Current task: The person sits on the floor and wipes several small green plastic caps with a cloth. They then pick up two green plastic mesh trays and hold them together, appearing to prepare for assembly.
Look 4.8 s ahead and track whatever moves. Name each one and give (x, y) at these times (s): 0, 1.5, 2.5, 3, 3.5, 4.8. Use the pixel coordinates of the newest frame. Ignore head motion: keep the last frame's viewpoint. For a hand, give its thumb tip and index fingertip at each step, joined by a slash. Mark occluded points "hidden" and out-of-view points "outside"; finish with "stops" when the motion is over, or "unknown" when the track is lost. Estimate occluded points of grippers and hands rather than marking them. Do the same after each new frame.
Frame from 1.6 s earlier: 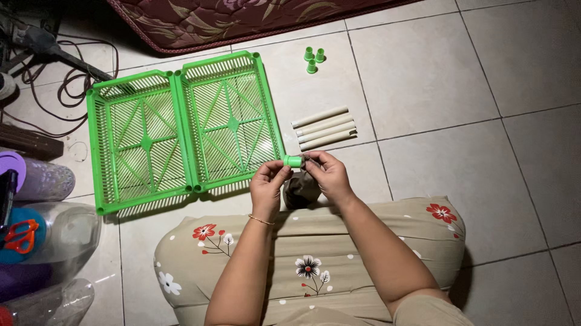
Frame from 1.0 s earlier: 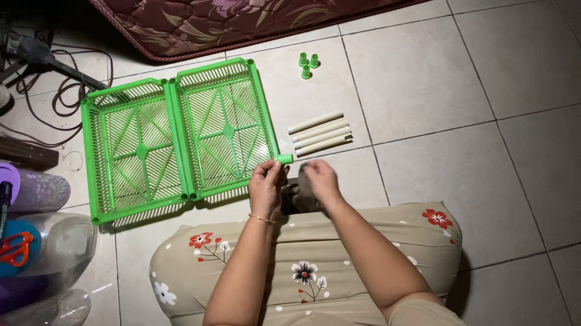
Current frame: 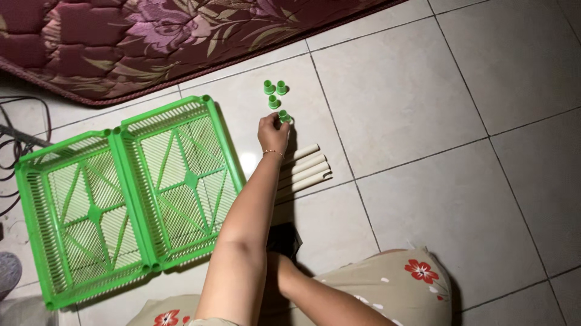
small green plastic cap: (269, 88) (268, 92) (251, 219) (248, 230) stops
dark brown cloth: (284, 242) (280, 252) (282, 241) (270, 247) (265, 257) (264, 254)
left hand: (286, 122)/(279, 115) (270, 106)/(256, 82) (241, 225)/(246, 210) (253, 234)/(250, 217) (247, 227)/(254, 227) (236, 223)/(246, 225)
right hand: (248, 269)/(244, 274) (251, 296)/(251, 299) (289, 203)/(290, 199) (267, 224)/(265, 215) (263, 233)/(263, 229) (256, 232)/(257, 229)

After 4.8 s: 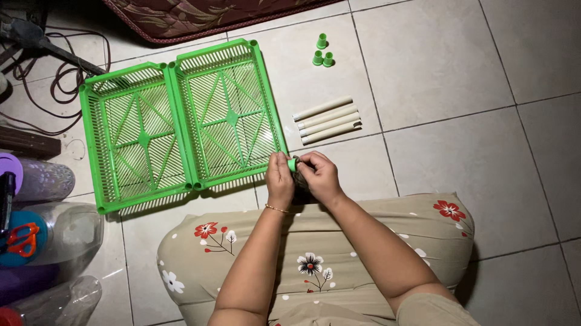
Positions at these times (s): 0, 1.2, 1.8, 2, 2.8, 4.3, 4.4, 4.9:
small green plastic cap: (292, 165) (291, 170) (293, 173) (289, 173) (295, 165) (294, 173) (293, 177) (289, 169)
left hand: (281, 155)/(287, 161) (279, 151)/(291, 171) (289, 157)/(292, 178) (286, 157)/(290, 177) (290, 159)/(291, 162) (288, 156)/(295, 175) (288, 155)/(294, 176) (278, 159)/(283, 165)

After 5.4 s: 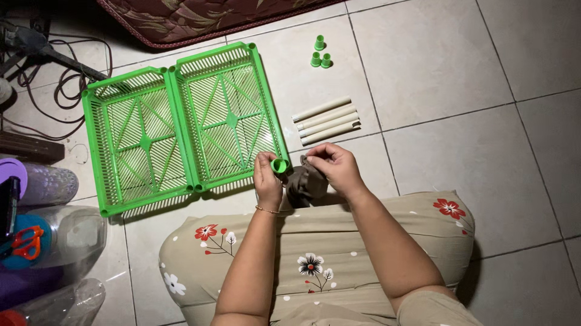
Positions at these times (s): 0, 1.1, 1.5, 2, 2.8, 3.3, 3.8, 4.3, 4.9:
small green plastic cap: (280, 166) (284, 166) (292, 168) (288, 167) (283, 162) (289, 163) (290, 166) (292, 170) (286, 170)
dark brown cloth: (306, 183) (296, 192) (300, 193) (300, 193) (309, 179) (306, 185) (302, 190) (301, 193) (309, 187)
left hand: (259, 156)/(275, 160) (271, 157)/(282, 163) (285, 158)/(286, 160) (295, 172)/(291, 157) (282, 168)/(282, 153) (280, 165)/(284, 158) (292, 172)/(290, 159) (291, 171)/(294, 165) (278, 159)/(290, 173)
right hand: (309, 159)/(308, 155) (292, 175)/(291, 168) (295, 177)/(299, 173) (301, 173)/(301, 170) (327, 142)/(322, 144) (313, 159)/(309, 158) (304, 166)/(302, 163) (302, 168)/(302, 166) (310, 159)/(310, 152)

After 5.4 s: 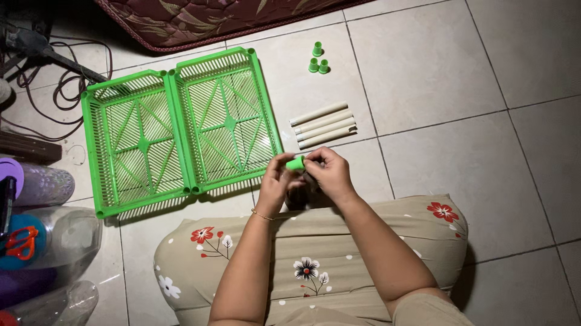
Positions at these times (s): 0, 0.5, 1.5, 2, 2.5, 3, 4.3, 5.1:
small green plastic cap: (295, 164) (289, 170) (284, 177) (286, 174) (292, 165) (291, 171) (286, 176) (293, 169)
left hand: (292, 171)/(293, 160) (292, 176)/(289, 162) (279, 161)/(290, 175) (277, 157)/(291, 176) (296, 173)/(291, 160) (292, 176)/(291, 163) (278, 158)/(291, 178) (288, 164)/(296, 166)
right hand: (304, 161)/(306, 159) (300, 169)/(298, 164) (291, 174)/(293, 171) (300, 169)/(299, 163) (304, 165)/(306, 161) (300, 172)/(299, 169) (304, 154)/(302, 148) (302, 168)/(301, 168)

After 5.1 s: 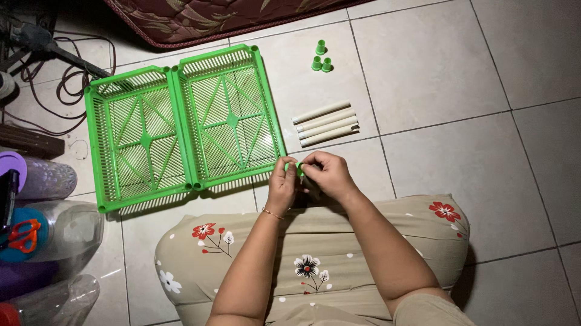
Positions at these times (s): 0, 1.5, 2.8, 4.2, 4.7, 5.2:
small green plastic cap: (295, 168) (290, 163) (296, 158) (287, 159) stops
dark brown cloth: (309, 188) (311, 174) (306, 185) (315, 173) (306, 180) (303, 185)
left hand: (290, 163)/(298, 165) (280, 156)/(292, 162) (299, 167)/(288, 152) (285, 164)/(285, 149) (296, 169)/(290, 155) (283, 163)/(284, 151)
right hand: (304, 167)/(303, 167) (320, 149)/(314, 142) (306, 158)/(306, 158) (331, 139)/(325, 139) (311, 157)/(313, 151) (298, 174)/(296, 159)

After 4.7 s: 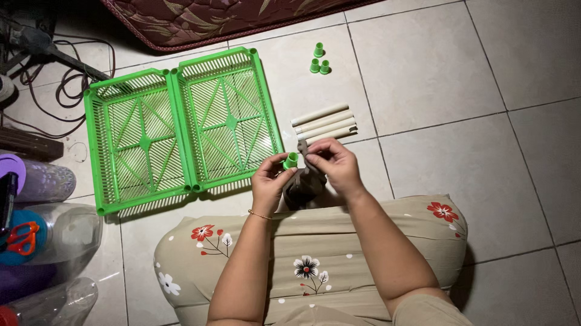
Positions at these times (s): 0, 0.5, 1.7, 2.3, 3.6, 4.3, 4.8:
small green plastic cap: (290, 161) (287, 161) (279, 158) (286, 164) (287, 166) stops
dark brown cloth: (305, 181) (302, 186) (295, 188) (299, 189) (297, 191) (299, 191) (302, 188)
left hand: (294, 170)/(288, 156) (281, 164)/(282, 153) (274, 157)/(277, 149) (284, 165)/(282, 152) (276, 163)/(278, 161) (289, 172)/(285, 158) (290, 175)/(288, 158)
right hand: (310, 157)/(311, 152) (297, 175)/(294, 160) (292, 171)/(288, 159) (295, 172)/(286, 168) (293, 174)/(293, 168) (296, 171)/(296, 169) (305, 164)/(305, 168)

